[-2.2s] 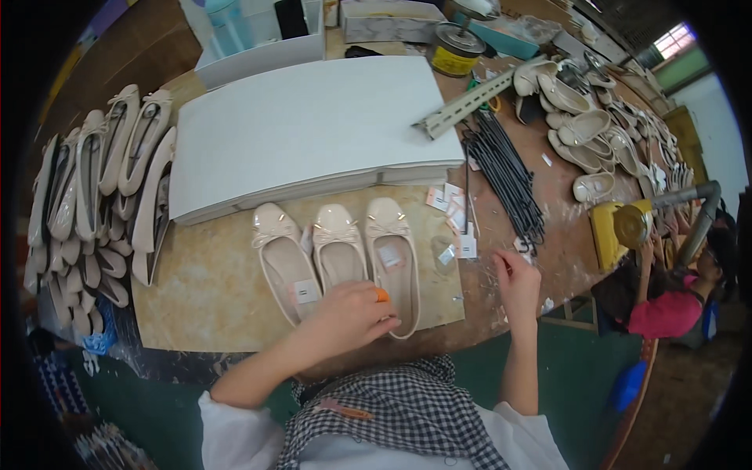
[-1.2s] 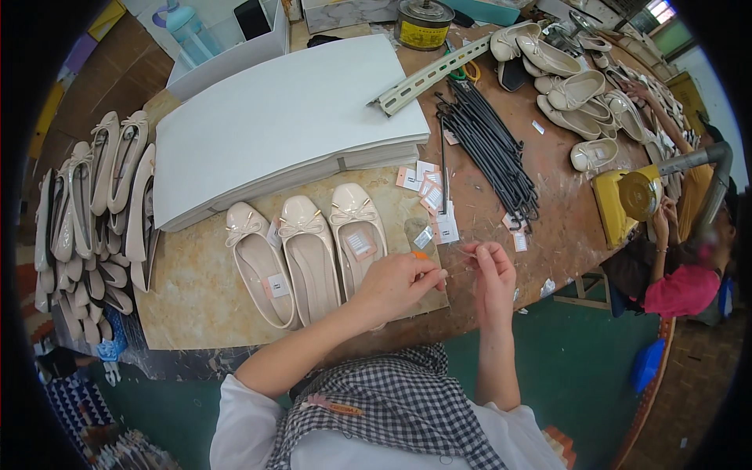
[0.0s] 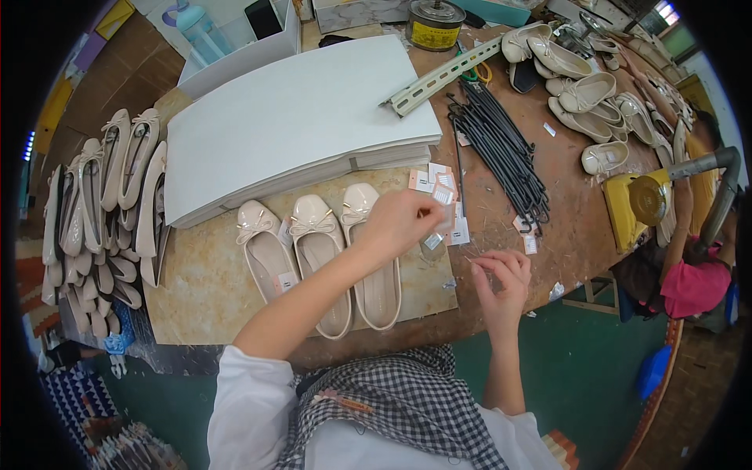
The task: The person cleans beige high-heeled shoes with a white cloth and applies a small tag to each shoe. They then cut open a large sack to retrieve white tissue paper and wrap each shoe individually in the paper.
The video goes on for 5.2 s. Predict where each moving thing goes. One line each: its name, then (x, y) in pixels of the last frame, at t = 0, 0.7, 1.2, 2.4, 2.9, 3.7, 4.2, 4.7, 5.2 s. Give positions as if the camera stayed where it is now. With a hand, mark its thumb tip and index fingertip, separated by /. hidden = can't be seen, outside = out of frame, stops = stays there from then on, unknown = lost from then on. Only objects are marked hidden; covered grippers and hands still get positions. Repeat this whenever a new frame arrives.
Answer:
beige flat shoe with bow: (374, 266) (374, 266) (374, 266) (374, 266) (374, 266) (374, 266) (374, 266) (374, 266) (363, 245)
small white and orange tag: (444, 219) (428, 250) (435, 255) hidden hidden (412, 258) stops
white tissue paper sheet: (300, 117) (300, 117) (300, 117) (300, 117) (300, 117) (298, 118) (384, 272) (430, 227) (369, 236)
left hand: (437, 218)/(430, 220) (415, 243)/(420, 230) (422, 264)/(427, 253) (295, 264)/(294, 254) (301, 233)/(296, 226) (261, 126)/(246, 93) (394, 362)/(392, 349) (377, 268)/(370, 234) (423, 343)/(394, 290)
right hand: (474, 270)/(478, 265) (457, 268)/(462, 264) (452, 266)/(456, 263) (353, 250)/(345, 242) (320, 221)/(323, 220) (504, 194)/(508, 185) (423, 259)/(408, 239) (407, 262)/(420, 214) (376, 242)/(367, 213)

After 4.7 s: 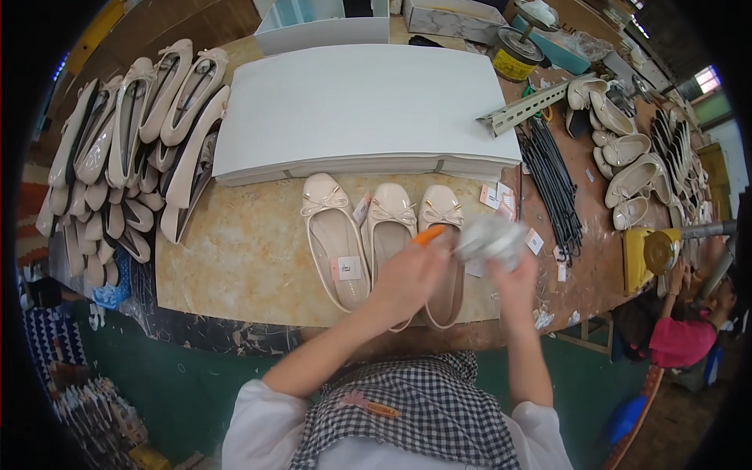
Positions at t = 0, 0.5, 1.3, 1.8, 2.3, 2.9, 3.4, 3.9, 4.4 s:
white tissue paper sheet: (490, 241) (430, 239) (442, 222) stops
white tissue paper sheet: (367, 106) (367, 106) (367, 104) (352, 103) (446, 338) (390, 240) (387, 239) (396, 242) (396, 242)
white tissue paper sheet: hidden hidden hidden hidden (362, 105) (362, 105) (362, 105) (397, 141) (348, 287)
left hand: (451, 268)/(445, 236) (461, 347)/(443, 294) (385, 121)/(378, 84) (361, 101)/(353, 64) (445, 307)/(441, 290) (430, 332)/(414, 323) (430, 296)/(409, 279) (416, 177)/(413, 168) (328, 235)/(320, 206)
right hand: (475, 268)/(491, 227) (439, 244)/(436, 216) (479, 260)/(504, 214) (478, 268)/(506, 215) (453, 274)/(436, 254) (401, 256)/(393, 239) (399, 231)/(402, 193) (473, 254)/(474, 223) (357, 296)/(344, 236)

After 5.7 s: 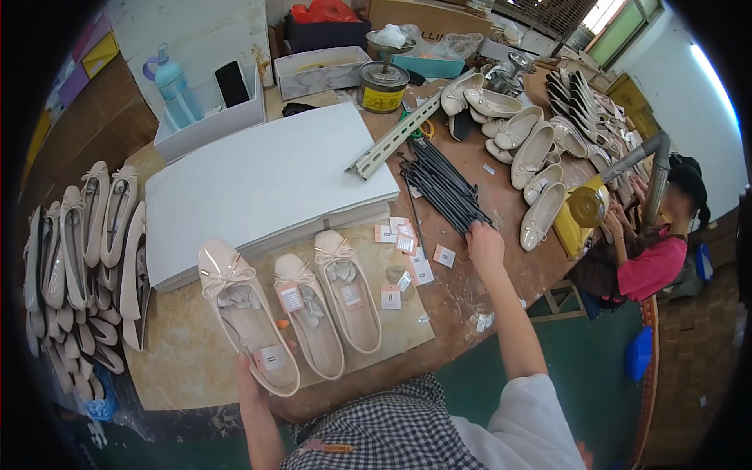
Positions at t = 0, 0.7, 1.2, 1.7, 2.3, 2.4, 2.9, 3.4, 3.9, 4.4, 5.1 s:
beige flat shoe with bow: (249, 317) (253, 287) (252, 302) (209, 327) (205, 344) stops
beige flat shoe with bow: (309, 315) (309, 315) (309, 315) (309, 315) (268, 300) (264, 300) (270, 302) (241, 332) stops
beige flat shoe with bow: (348, 291) (348, 291) (348, 291) (348, 291) (348, 291) (348, 291) (348, 291) (348, 291) (288, 291) (274, 295) (297, 325)
white tissue paper sheet: (341, 271) (341, 271) (341, 271) (341, 271) (341, 271) (341, 271) (341, 271) (341, 271) (282, 265) (272, 276) (297, 302)
white tissue paper sheet: (308, 307) (308, 307) (308, 307) (308, 307) (263, 282) (262, 284) (269, 290) (240, 317) stops
white tissue paper sheet: (239, 297) (246, 264) (246, 276) hidden hidden hidden hidden hidden hidden hidden hidden
black plastic stick: (468, 215) (360, 305) (276, 286) (239, 318) (203, 351) stops
black plastic stick: hidden hidden hidden (444, 238) (318, 287) (301, 298) (283, 297) (237, 337) stops
black plastic stick: hidden hidden hidden hidden hidden hidden hidden (446, 205) (351, 273) (291, 291) (307, 338)
left hand: (234, 349)/(269, 327) (228, 318)/(269, 291) (243, 350)/(262, 302) (247, 342)/(223, 323) (254, 319)/(272, 298) (253, 317)/(263, 293) (268, 339)/(282, 311) (336, 314)/(317, 288) (277, 313)/(292, 295) (258, 319)/(275, 295) (302, 350)/(295, 332)
right hand: (463, 231)/(468, 228) (373, 314)/(359, 293) (285, 326)/(275, 302) (446, 225)/(454, 235) (342, 327)/(328, 297) (325, 339)/(309, 314) (291, 334)/(285, 310) (448, 218)/(452, 215) (374, 310)/(368, 272) (319, 320)/(308, 306) (328, 342)/(317, 320)

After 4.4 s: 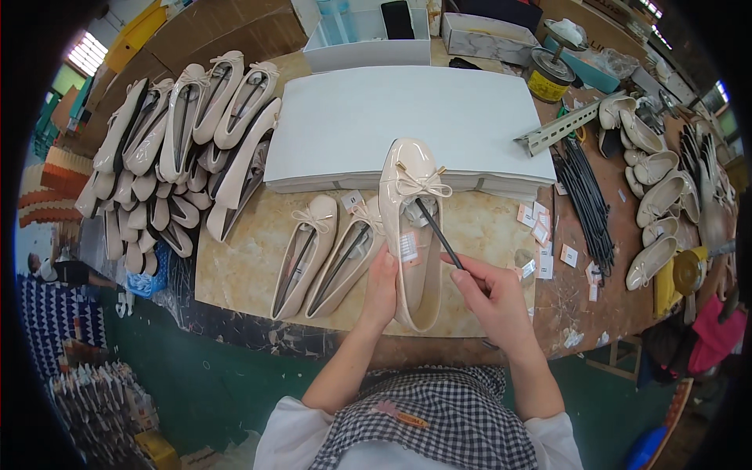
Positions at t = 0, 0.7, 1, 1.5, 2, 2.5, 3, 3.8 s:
beige flat shoe with bow: (304, 256) (304, 256) (301, 248) (170, 171) (113, 132) (123, 99) hidden hidden
beige flat shoe with bow: (348, 258) (348, 258) (352, 241) (210, 154) (142, 121) (147, 102) hidden hidden
beige flat shoe with bow: (415, 233) (416, 272) (377, 279) (257, 166) (163, 129) (170, 111) hidden hidden
white tissue paper sheet: (418, 213) (427, 249) hidden hidden hidden hidden hidden hidden
black plastic stick: (343, 263) (343, 263) (347, 244) (208, 161) hidden hidden hidden hidden
black plastic stick: (439, 235) (424, 288) (371, 280) (249, 186) hidden hidden hidden hidden
green and yellow scissors: (573, 129) (573, 129) (573, 129) (573, 129) (573, 129) (565, 126) (471, 223) (174, 453)
left hand: (387, 250)/(407, 233) (409, 298)/(408, 278) (346, 286)/(340, 263) (214, 208)/(201, 188) (138, 149)/(137, 131) (110, 171)/(112, 146) (229, 408)/(218, 402) outside
right hand: (458, 275)/(449, 256) (449, 301)/(446, 274) (468, 306)/(461, 288) (457, 290)/(451, 278) (458, 307)/(453, 291) (565, 146)/(570, 146) (628, 211)/(629, 204) (194, 462)/(190, 447)

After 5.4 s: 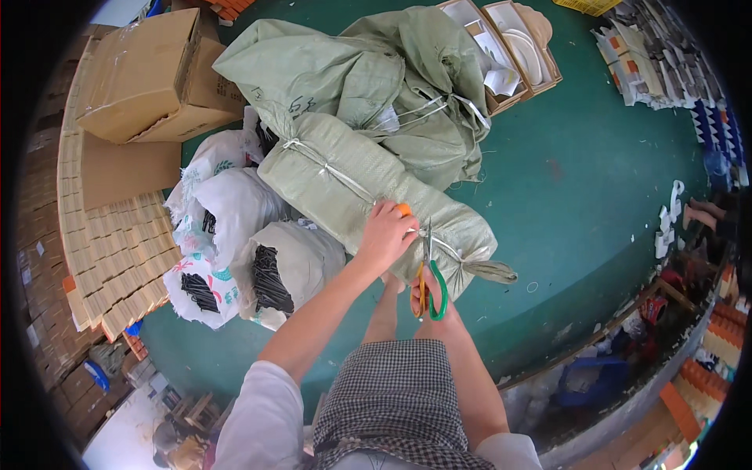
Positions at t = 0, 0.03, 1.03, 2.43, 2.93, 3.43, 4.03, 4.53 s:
green and yellow scissors: (429, 280) (430, 279) (448, 295) (387, 248) (402, 280) (342, 198) (344, 200) (346, 207)
large green woven sack: (370, 200) (370, 200) (369, 203) (363, 200) (365, 204) (361, 200) (359, 202) (353, 190)
left hand: (413, 235)/(412, 228) (413, 235)/(412, 228) (411, 234)/(412, 214) (366, 189)/(361, 187) (329, 165)/(331, 151) (326, 161)/(322, 160) (327, 163)/(326, 162) (330, 169)/(324, 176)
right hand: (427, 268)/(416, 285) (425, 270)/(417, 286) (441, 296)/(437, 313) (388, 237)/(380, 259) (399, 273)/(391, 290) (346, 175)/(332, 212) (344, 185)/(343, 213) (341, 196)/(335, 215)

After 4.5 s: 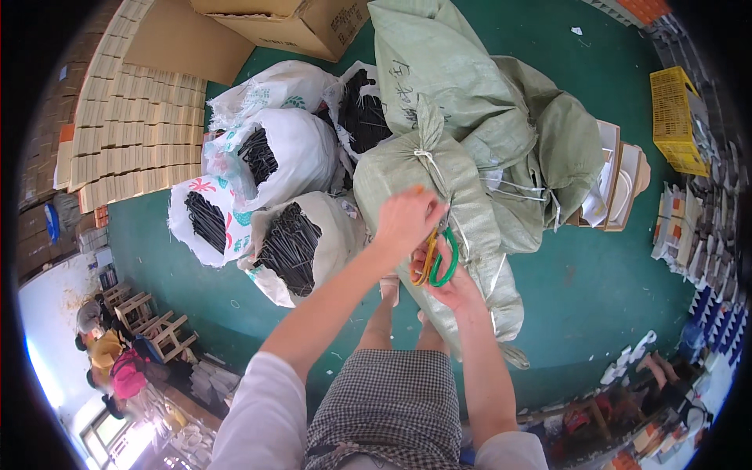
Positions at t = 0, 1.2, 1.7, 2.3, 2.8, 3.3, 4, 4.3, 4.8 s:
green and yellow scissors: (437, 251) (427, 256) (460, 245) (459, 253) (468, 261) (496, 272) (523, 271) (515, 286) (540, 332)
large green woven sack: (437, 235) (437, 235) (432, 237) (432, 240) (436, 240) (434, 236) (449, 246) (442, 243) (446, 250)
left hand: (444, 209)/(432, 208) (423, 251)/(429, 250) (427, 225)/(418, 209) (422, 224)/(418, 214) (412, 217)/(398, 220) (442, 260)/(444, 238) (439, 301)/(440, 276) (448, 339)/(440, 327) (481, 272)/(481, 260)
right hand: (437, 237)/(414, 244) (440, 246)/(416, 250) (451, 232)/(447, 251) (446, 246)/(453, 263) (452, 264)/(458, 280) (482, 281)/(505, 269) (508, 273)/(527, 270) (509, 297)/(521, 290) (530, 338)/(544, 326)

